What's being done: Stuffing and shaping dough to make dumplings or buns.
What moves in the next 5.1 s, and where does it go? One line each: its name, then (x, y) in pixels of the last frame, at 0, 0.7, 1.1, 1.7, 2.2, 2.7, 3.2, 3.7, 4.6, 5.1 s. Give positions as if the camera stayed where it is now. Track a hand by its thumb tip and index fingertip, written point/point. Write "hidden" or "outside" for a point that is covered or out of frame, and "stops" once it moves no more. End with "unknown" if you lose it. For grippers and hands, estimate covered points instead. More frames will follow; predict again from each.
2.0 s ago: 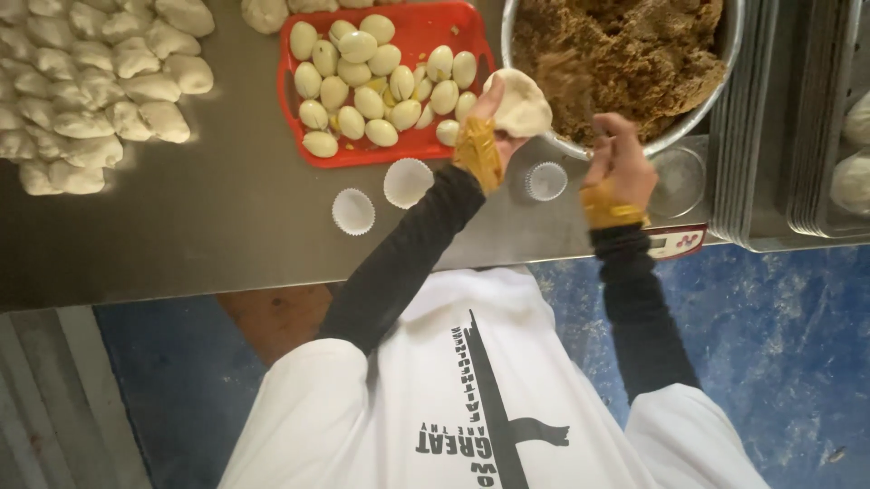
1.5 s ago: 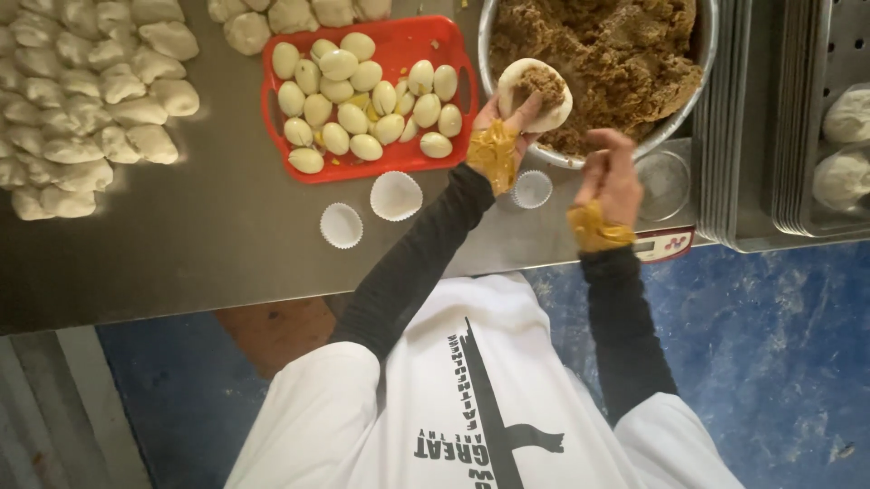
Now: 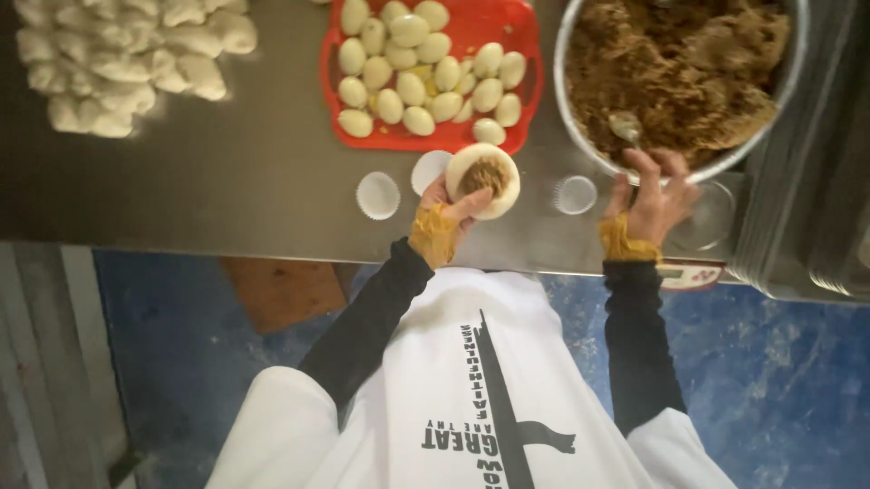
white dough bun wrapper: (483, 181) (443, 197) (405, 213) (358, 221) (350, 218) (356, 216) (360, 211) (389, 206) stops
left hand: (485, 192)/(482, 163) (441, 190)/(446, 176) (404, 209)/(406, 190) (356, 219)/(355, 203) (341, 214)/(347, 198) (346, 213)/(353, 196) (352, 209)/(358, 191) (381, 203)/(387, 186) stops
right hand: (622, 179)/(624, 153) (470, 193)/(475, 180) (450, 199)/(437, 181) (453, 72)/(449, 47) (504, 46)/(487, 28) (498, 65)/(479, 34) (493, 126)/(462, 112) (495, 137)/(471, 107) (487, 136)/(465, 115) (487, 131)/(469, 115)

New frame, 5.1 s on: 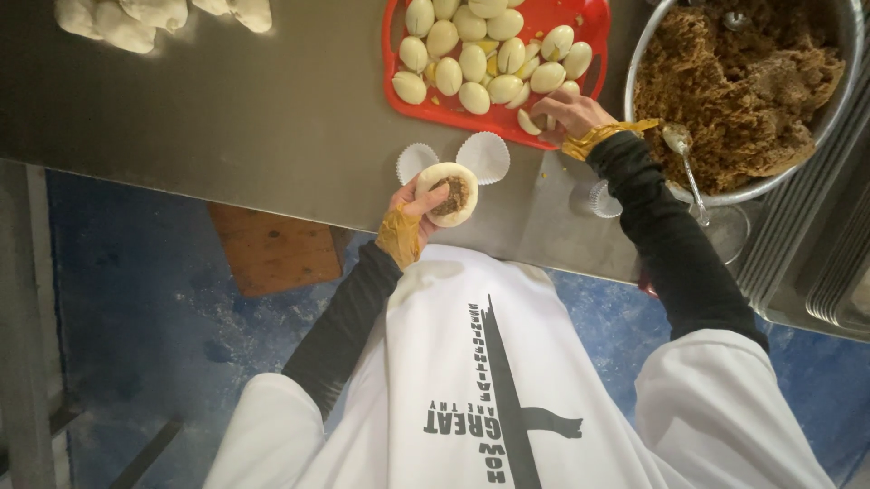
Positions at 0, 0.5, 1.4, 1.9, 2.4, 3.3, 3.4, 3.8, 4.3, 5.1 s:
white dough bun wrapper: (447, 194) (446, 193) (448, 193) (448, 193) (452, 194) (453, 184) (464, 178) (485, 184) (487, 178) (492, 173)
boiled egg wedge: (548, 122) (548, 119) (544, 120) (544, 115) (537, 118) (556, 107) (542, 125) (490, 159) (489, 162) (497, 164)
left hand: (441, 189)/(448, 174) (440, 188)/(447, 172) (441, 187)/(449, 172) (442, 187)/(450, 172) (445, 187)/(453, 174) (438, 171)/(455, 162) (445, 165)/(462, 157) (471, 162)/(491, 152) (483, 171)/(497, 155) (488, 165)/(501, 149)
right hand: (547, 134)/(533, 114) (546, 131)/(536, 111) (536, 120)/(541, 108) (546, 113)/(553, 100) (541, 119)/(542, 108) (564, 112)/(565, 96) (551, 122)/(551, 103) (497, 184)/(489, 163) (508, 182)/(499, 170) (518, 178)/(511, 165)

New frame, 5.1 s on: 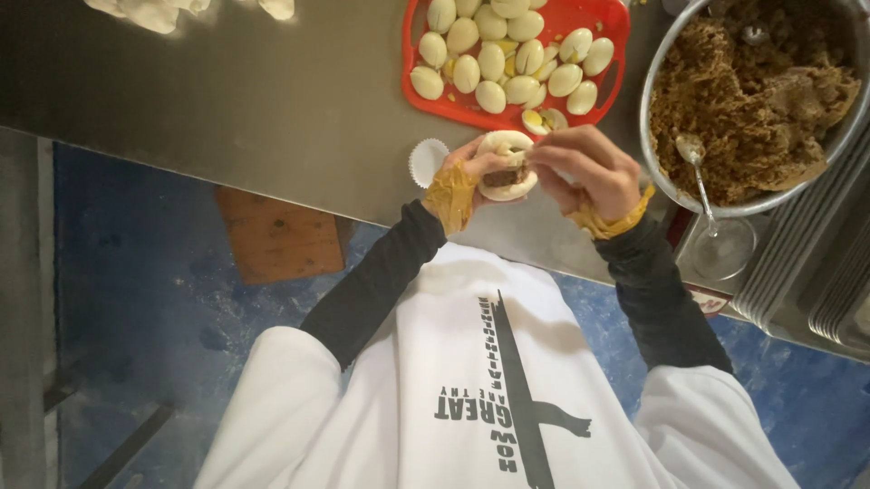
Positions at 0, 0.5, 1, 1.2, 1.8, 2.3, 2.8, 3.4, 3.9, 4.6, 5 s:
white dough bun wrapper: (506, 166) (511, 163) (511, 161) (518, 164) (525, 170) (526, 166) (525, 168) (516, 168) (507, 148) (513, 144) (514, 141)
boiled egg wedge: (511, 158) (510, 163) (509, 160) (516, 160) (524, 164) (525, 173) hidden hidden hidden hidden hidden
left hand: (503, 157)/(516, 143) (498, 154)/(522, 134) (508, 166)/(517, 139) (518, 172)/(525, 143) (532, 171)/(534, 145) (527, 158)/(532, 144) (530, 172)/(536, 140) (518, 171)/(532, 135) (512, 143)/(515, 111) (512, 152)/(523, 121) (512, 154)/(531, 117)
right hand: (534, 170)/(529, 156) (526, 186)/(514, 166) (552, 170)/(550, 131) (547, 184)/(549, 148) (552, 176)/(561, 162) (554, 173)/(564, 162) (552, 171)/(559, 156) (527, 164)/(534, 152) (533, 171)/(546, 158) (524, 159)/(540, 142) (520, 154)/(536, 133)

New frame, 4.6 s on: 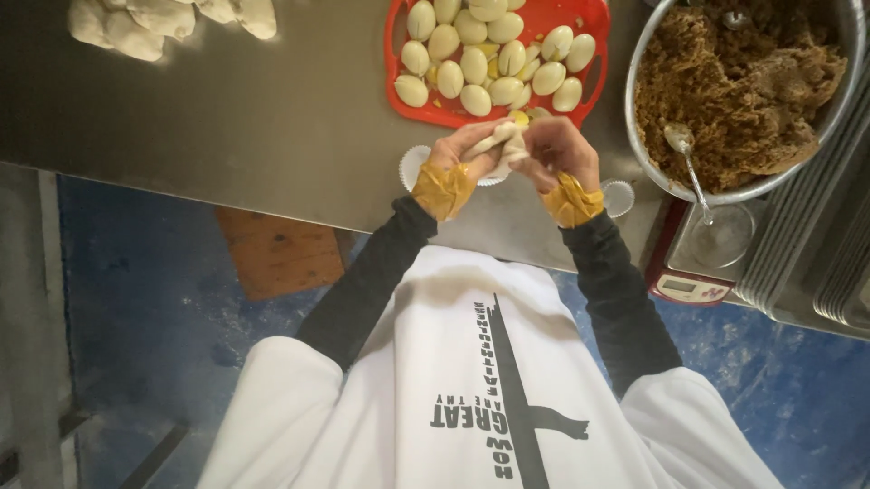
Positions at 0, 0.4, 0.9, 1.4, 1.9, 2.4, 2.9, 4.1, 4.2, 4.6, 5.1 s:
white dough bun wrapper: (499, 147) (499, 143) (499, 127) (496, 136) (503, 129) (498, 141) (498, 149) (464, 181) (462, 200) (460, 175) (423, 168)
left hand: (498, 154)/(507, 123) (498, 156)/(515, 118) (498, 132)/(499, 99) (491, 143)/(505, 111) (464, 123)/(491, 101) (452, 103)/(505, 113) (475, 90)/(524, 114) (441, 136)/(482, 154) (430, 166)/(471, 175) (347, 191)/(374, 191) (371, 160)/(387, 149)
right hand: (510, 160)/(525, 143) (506, 156)/(520, 135) (519, 153)/(530, 136) (512, 150)/(523, 127) (524, 146)/(534, 131) (512, 155)/(522, 142) (514, 160)/(522, 147) (476, 196)/(472, 151) (474, 216)/(467, 178) (463, 189)/(470, 155) (430, 175)/(434, 147)

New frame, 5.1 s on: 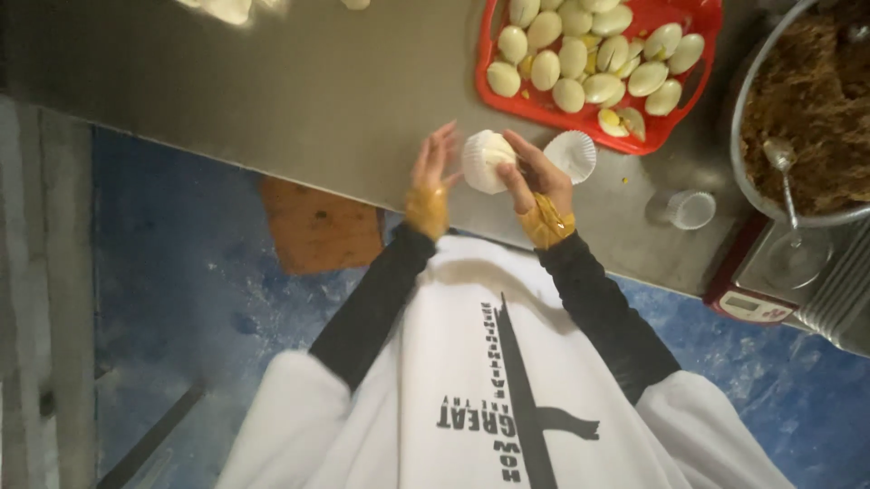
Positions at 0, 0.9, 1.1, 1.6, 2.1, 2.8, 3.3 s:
white dough bun wrapper: (491, 159) (525, 173) (530, 185) (593, 189) (600, 189) (549, 199) (562, 206)
white paper liner: (477, 163) (526, 129) (543, 129) (530, 158) (495, 181) stops
white paper liner: hidden (514, 184) (518, 191) (578, 189) (586, 190) (538, 209) (552, 216)
white paper liner: hidden hidden hidden (514, 196) (499, 222) hidden hidden
left hand: (439, 145)/(451, 132) (496, 114)/(509, 100) (517, 111)/(523, 99) (490, 134)/(505, 127) (511, 149)/(488, 116) (504, 143)/(556, 122) (525, 132)/(573, 132)
right hand: (498, 168)/(505, 137) (541, 180)/(555, 148) (552, 185)/(546, 158) (608, 194)/(613, 165) (610, 197)/(626, 170) (560, 201)/(573, 171) (597, 201)/(572, 181)

